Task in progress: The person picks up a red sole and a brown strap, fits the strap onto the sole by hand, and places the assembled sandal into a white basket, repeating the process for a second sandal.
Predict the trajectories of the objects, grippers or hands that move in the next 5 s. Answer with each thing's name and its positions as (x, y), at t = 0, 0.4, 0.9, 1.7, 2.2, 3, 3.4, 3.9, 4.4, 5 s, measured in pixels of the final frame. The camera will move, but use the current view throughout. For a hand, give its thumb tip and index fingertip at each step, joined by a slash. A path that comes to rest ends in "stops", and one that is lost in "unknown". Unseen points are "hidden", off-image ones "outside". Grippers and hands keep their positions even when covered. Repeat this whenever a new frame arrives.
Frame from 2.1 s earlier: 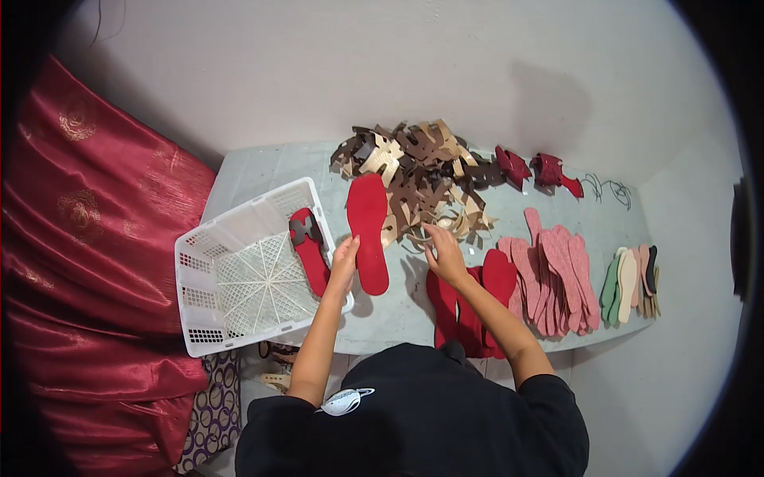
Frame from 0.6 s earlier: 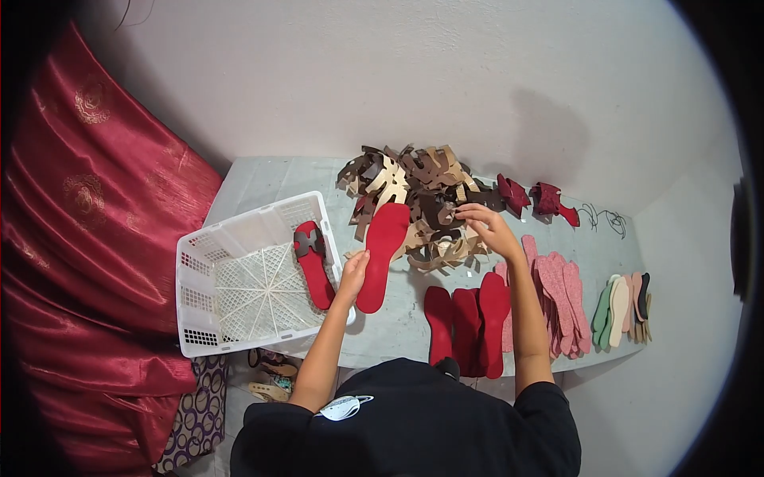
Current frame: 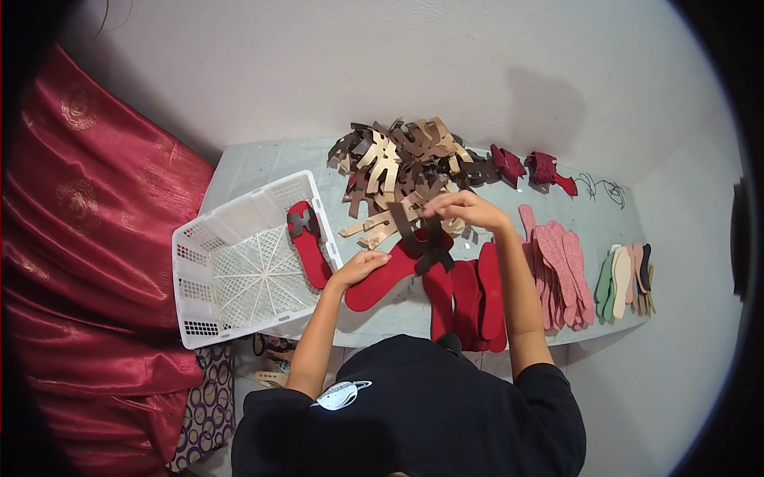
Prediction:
red sole: (392, 270) (395, 269) (418, 281) (417, 283) (420, 284) (419, 285) (419, 285) (418, 285) (416, 285) (395, 280)
dark brown H-shaped strap: (423, 242) (405, 231) (423, 249) (423, 252) (428, 254) (422, 261) (421, 262) (421, 260) (416, 261) (406, 268)
left hand: (386, 257)/(393, 261) (383, 266)/(392, 263) (410, 287)/(416, 280) (397, 273)/(416, 271) (393, 257)/(426, 273) (399, 266)/(416, 270) (417, 279)/(416, 270) (416, 276)/(418, 267) (411, 278)/(416, 271) (393, 294)/(390, 274)
right hand: (443, 220)/(428, 220) (448, 246)/(453, 218) (456, 270)/(469, 247) (463, 274)/(471, 244) (471, 272)/(475, 241) (464, 278)/(469, 245) (466, 279)/(471, 247) (466, 281)/(469, 250) (462, 280)/(463, 253) (442, 267)/(421, 262)

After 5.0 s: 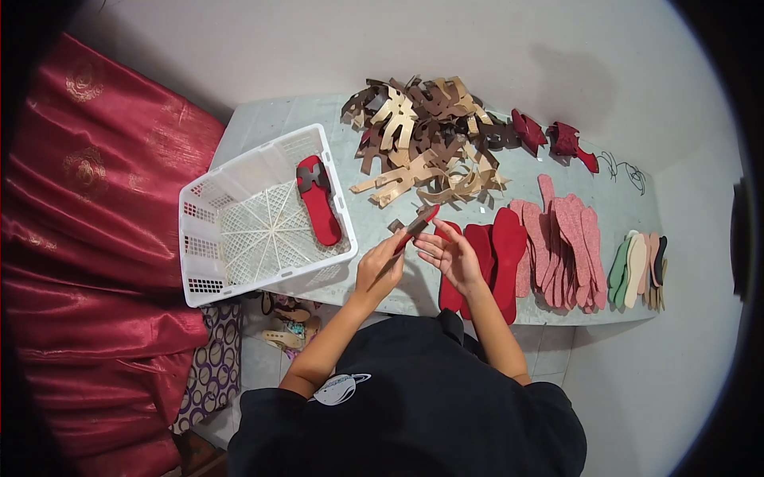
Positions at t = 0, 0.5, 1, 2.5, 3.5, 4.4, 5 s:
red sole: (403, 237) (381, 268) stops
dark brown H-shaped strap: (415, 225) (401, 268) stops
left hand: (401, 252)/(399, 231) (390, 275)/(401, 261) (393, 280)/(400, 269) (394, 281)/(400, 270) (394, 281)/(401, 270) (396, 282)/(408, 268) (396, 283)/(407, 267)
right hand: (454, 227)/(432, 221) (422, 245)/(417, 252) (414, 262)/(418, 256) (424, 293)/(423, 289) (414, 274)/(416, 270) (414, 273)/(423, 260) (415, 280)/(431, 250)

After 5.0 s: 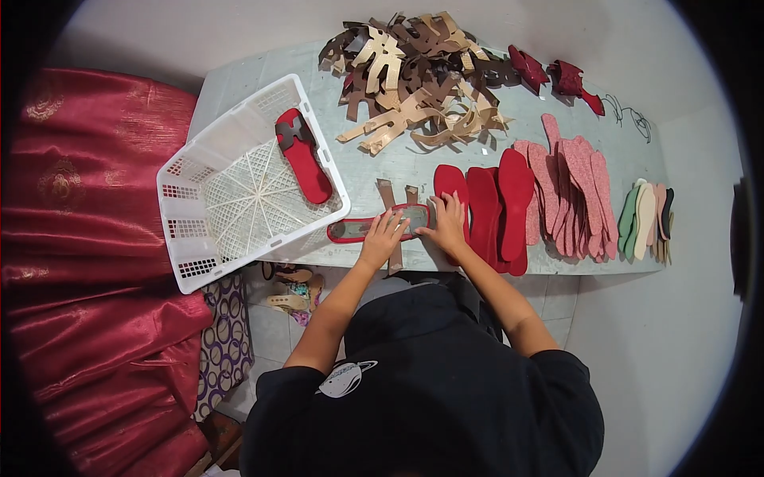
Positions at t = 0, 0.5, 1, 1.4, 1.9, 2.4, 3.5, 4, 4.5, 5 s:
left hand: (397, 236)/(408, 219) (393, 237)/(409, 220) (398, 225)/(409, 206) (410, 193)/(407, 184) (411, 189)/(403, 184) (412, 188)/(409, 185) (415, 214)/(415, 208) (411, 221)/(413, 212) (412, 225)/(414, 211) (410, 231)/(411, 208)
right hand: (418, 232)/(432, 198) (417, 234)/(440, 185) (417, 235)/(441, 185) (416, 235)/(432, 186) (416, 237)/(416, 203) (416, 235)/(430, 187) (417, 235)/(441, 186) unknown

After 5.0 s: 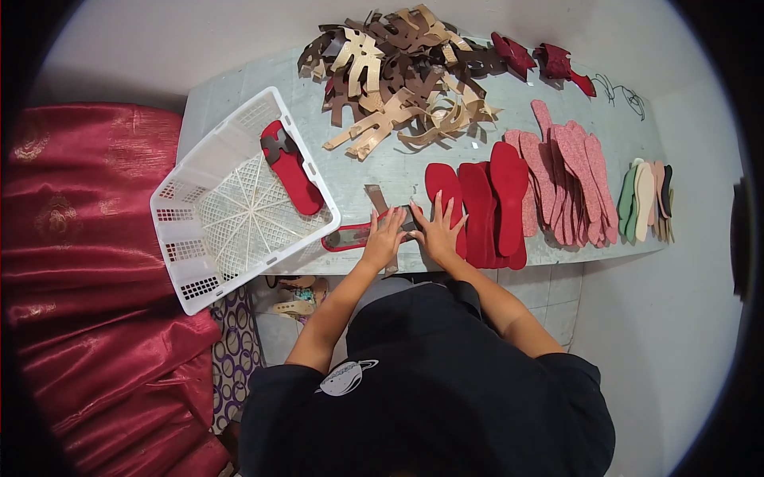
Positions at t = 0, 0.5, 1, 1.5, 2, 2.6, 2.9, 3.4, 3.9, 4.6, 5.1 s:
left hand: (404, 234)/(404, 211) (405, 237)/(401, 212) (396, 232)/(388, 206) (382, 203)/(363, 190) (380, 202)/(376, 203) (382, 224)/(388, 220) (382, 231)/(389, 225) (384, 235)/(391, 227) (376, 271)/(392, 230) (395, 272)/(391, 228) (396, 249)/(391, 229)

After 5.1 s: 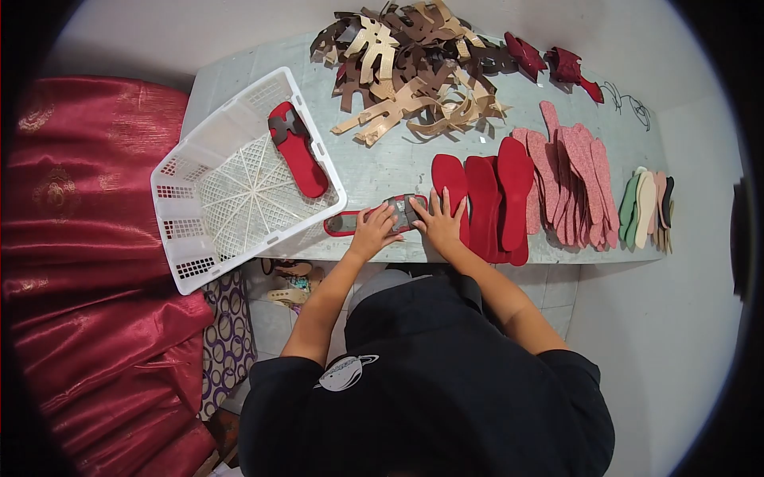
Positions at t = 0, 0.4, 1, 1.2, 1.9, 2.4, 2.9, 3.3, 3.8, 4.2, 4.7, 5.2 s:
red sole: (376, 219) (376, 218) (376, 218) (376, 218) (376, 218) (378, 217) (378, 217) (377, 218) (377, 217) (373, 212) (392, 213) (358, 203)
dark brown H-shaped strap: (401, 215) (401, 213) (400, 212) (400, 213) (400, 212) (401, 214) (399, 209) (400, 211) (400, 210) (400, 204) (402, 195) (347, 175)
left hand: (398, 238)/(395, 217) (400, 231)/(392, 221) (400, 228)/(393, 211) (402, 228)/(391, 199) (400, 230)/(392, 216) (401, 235)/(396, 211) (402, 229)/(406, 207) (404, 229)/(406, 209) (405, 227)/(409, 207) (402, 216)/(412, 194) (391, 191)/(392, 171) (327, 179)/(333, 160)
right hand: (414, 224)/(410, 199) (414, 224)/(411, 199) (414, 225)/(411, 200) (414, 223)/(411, 199) (415, 224)/(412, 200) (415, 225)/(412, 202) (415, 225)/(414, 201) (417, 232)/(413, 202) (417, 230)/(413, 201) (417, 220)/(411, 195) (417, 191)/(414, 168) (366, 172)/(363, 161)

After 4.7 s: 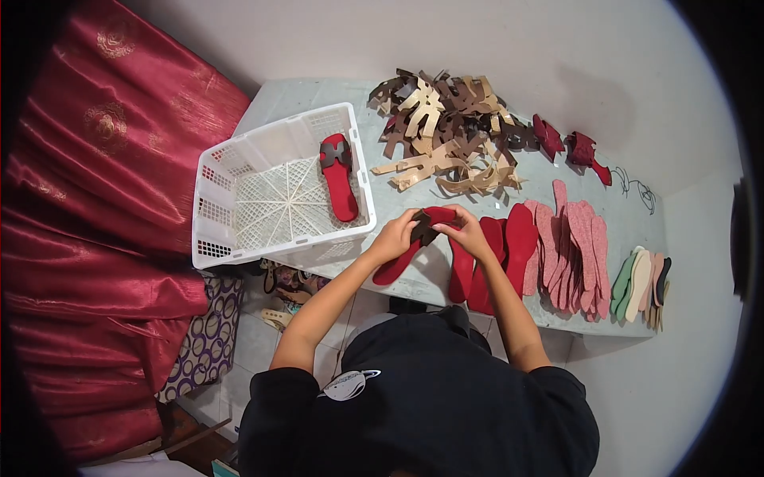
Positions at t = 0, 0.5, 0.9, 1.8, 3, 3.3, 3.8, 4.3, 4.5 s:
red sole: (409, 247) (387, 225) (361, 213) (338, 176) (340, 179) (342, 181) (340, 174) stops
dark brown H-shaped strap: (423, 231) (386, 198) (355, 182) (334, 147) stops
left hand: (414, 225)/(419, 209) (370, 196)/(378, 184) (350, 185)/(346, 169) (332, 150)/(327, 140) (333, 156)/(322, 141) (336, 160)/(317, 144) (333, 144)/(304, 139) (442, 225)/(428, 194) (446, 254)/(434, 231)
right hand: (436, 229)/(438, 210) (402, 198)/(400, 191) (368, 181)/(368, 172) (362, 197)/(362, 168) (362, 196)/(360, 167) (363, 197)/(361, 167) (364, 189)/(366, 165) (458, 232)/(470, 214) (465, 257)/(476, 240)

